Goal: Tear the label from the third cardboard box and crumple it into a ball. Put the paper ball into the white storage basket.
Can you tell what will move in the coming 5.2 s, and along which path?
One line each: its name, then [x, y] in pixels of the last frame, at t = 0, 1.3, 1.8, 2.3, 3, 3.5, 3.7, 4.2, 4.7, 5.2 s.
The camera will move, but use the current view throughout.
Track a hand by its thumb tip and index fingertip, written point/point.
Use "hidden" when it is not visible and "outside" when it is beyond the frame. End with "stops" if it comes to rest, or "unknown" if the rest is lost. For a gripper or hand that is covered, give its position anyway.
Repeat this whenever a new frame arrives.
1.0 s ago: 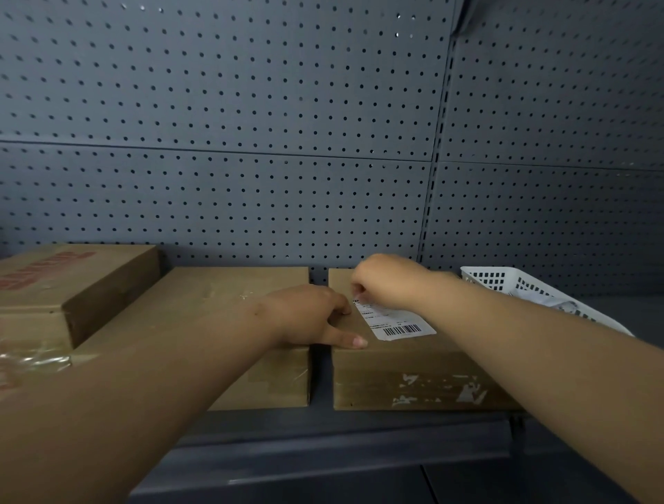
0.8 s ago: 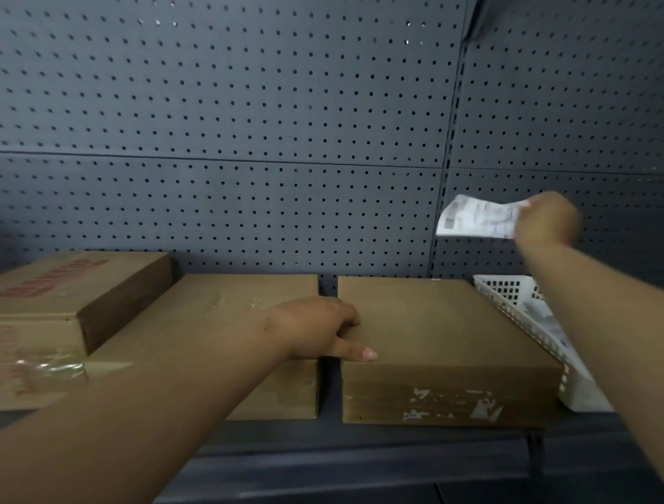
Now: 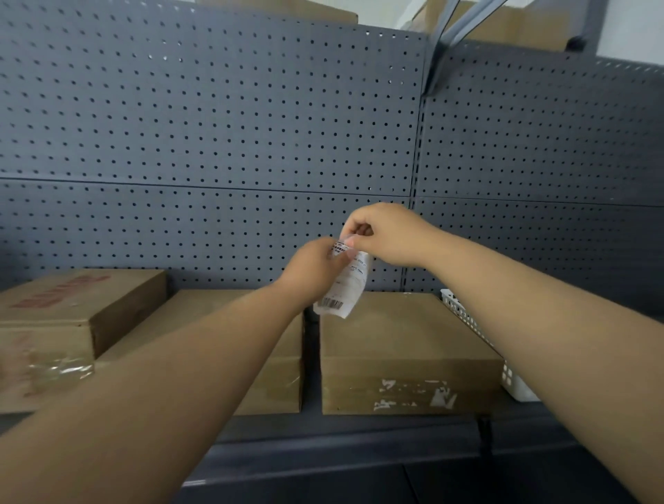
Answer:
white barcode label: [347, 283] hidden hidden [316, 290] [316, 295] [313, 288] [309, 288] [312, 285] [384, 274] [488, 280]
left hand: [354, 245]/[348, 261] [286, 274]/[302, 267] [290, 280]/[300, 277] [301, 278]/[306, 276] [305, 283]/[310, 276] [303, 277]/[307, 271] [303, 271]/[306, 267] [303, 274]/[307, 265] [379, 263]/[378, 252] [485, 271]/[476, 238]
right hand: [346, 236]/[340, 241] [365, 304]/[365, 307] [330, 305]/[330, 314] [356, 320]/[360, 330] [377, 333]/[378, 337] [325, 306]/[329, 313] [356, 297]/[355, 306] [348, 331]/[353, 333] [412, 278]/[412, 274] [503, 271]/[504, 269]

